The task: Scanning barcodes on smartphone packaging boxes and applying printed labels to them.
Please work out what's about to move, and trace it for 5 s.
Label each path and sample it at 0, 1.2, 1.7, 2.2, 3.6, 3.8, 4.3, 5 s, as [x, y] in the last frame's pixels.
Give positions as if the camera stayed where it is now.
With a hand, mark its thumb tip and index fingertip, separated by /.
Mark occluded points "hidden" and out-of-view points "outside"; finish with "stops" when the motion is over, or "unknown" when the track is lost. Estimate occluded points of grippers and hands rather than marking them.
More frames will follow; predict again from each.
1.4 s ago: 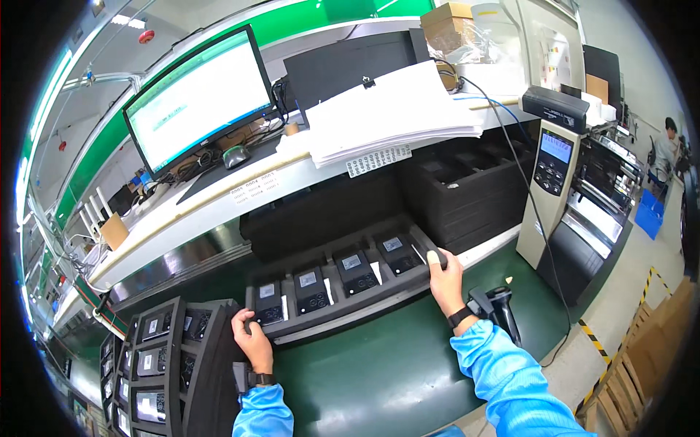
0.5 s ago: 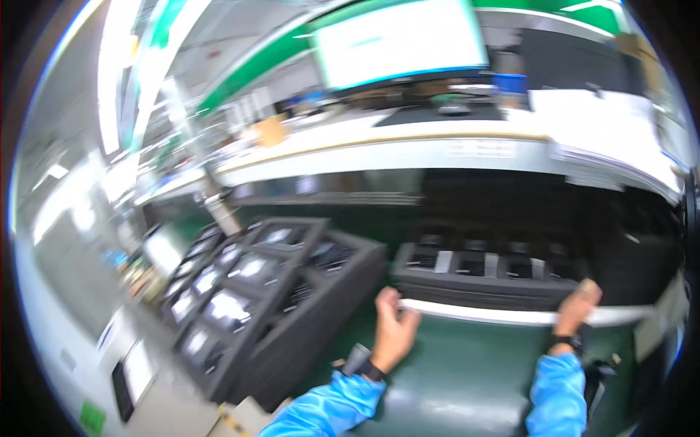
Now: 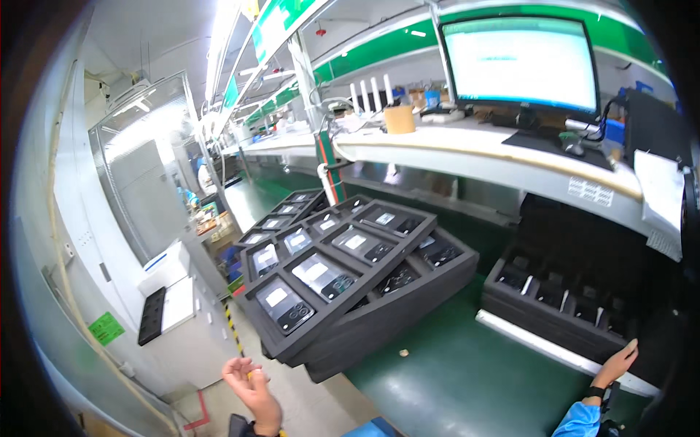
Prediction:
black foam tray of four phones: [341, 262] [358, 340] [463, 406] [495, 385] [481, 392] stops
dark smartphone with barcode sticker: [392, 222] [460, 314] [599, 424] [580, 401] [531, 432] [548, 435] [563, 416] outside
black handheld barcode scanner: hidden hidden hidden hidden outside [573, 430] [569, 429] [563, 429]
left hand: [259, 369]/[244, 359] [224, 390]/[234, 357] [346, 423]/[370, 379] [395, 380]/[388, 358] [552, 403]/[564, 390] [552, 414]/[565, 396] [563, 407]/[565, 401] [553, 412]/[565, 402]
right hand: [635, 342]/[634, 341] [538, 331]/[500, 331] unknown

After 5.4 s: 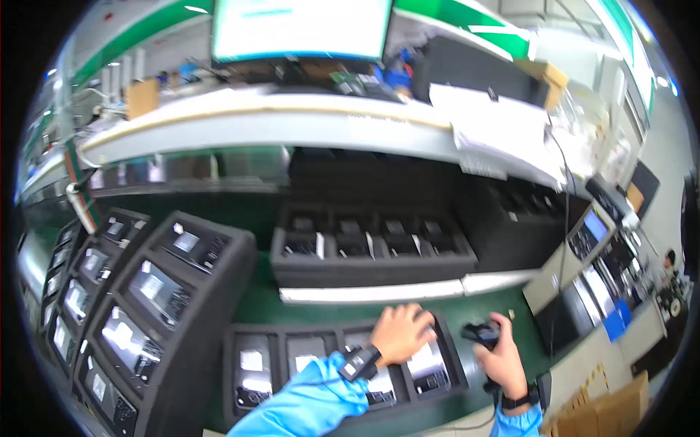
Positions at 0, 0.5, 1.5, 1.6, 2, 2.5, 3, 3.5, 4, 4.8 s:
white printed label: hidden hidden hidden hidden hidden hidden [600, 275] [596, 275] [498, 325] [447, 355]
left hand: [431, 336]/[427, 322] [432, 327]/[419, 318] [433, 330]/[427, 304] [433, 330]/[427, 304] [433, 330]/[428, 306] [431, 331]/[427, 306] [419, 331]/[419, 307] [421, 330]/[419, 309] [427, 329]/[419, 316] [423, 338]/[427, 320]
right hand: [479, 350]/[494, 318] [484, 335]/[496, 310] [486, 334]/[499, 309] [486, 334]/[499, 309] [485, 336]/[498, 310] [485, 336]/[498, 311] [520, 308]/[541, 293] [587, 266]/[583, 263] [493, 344]/[487, 353] [483, 338]/[503, 316]

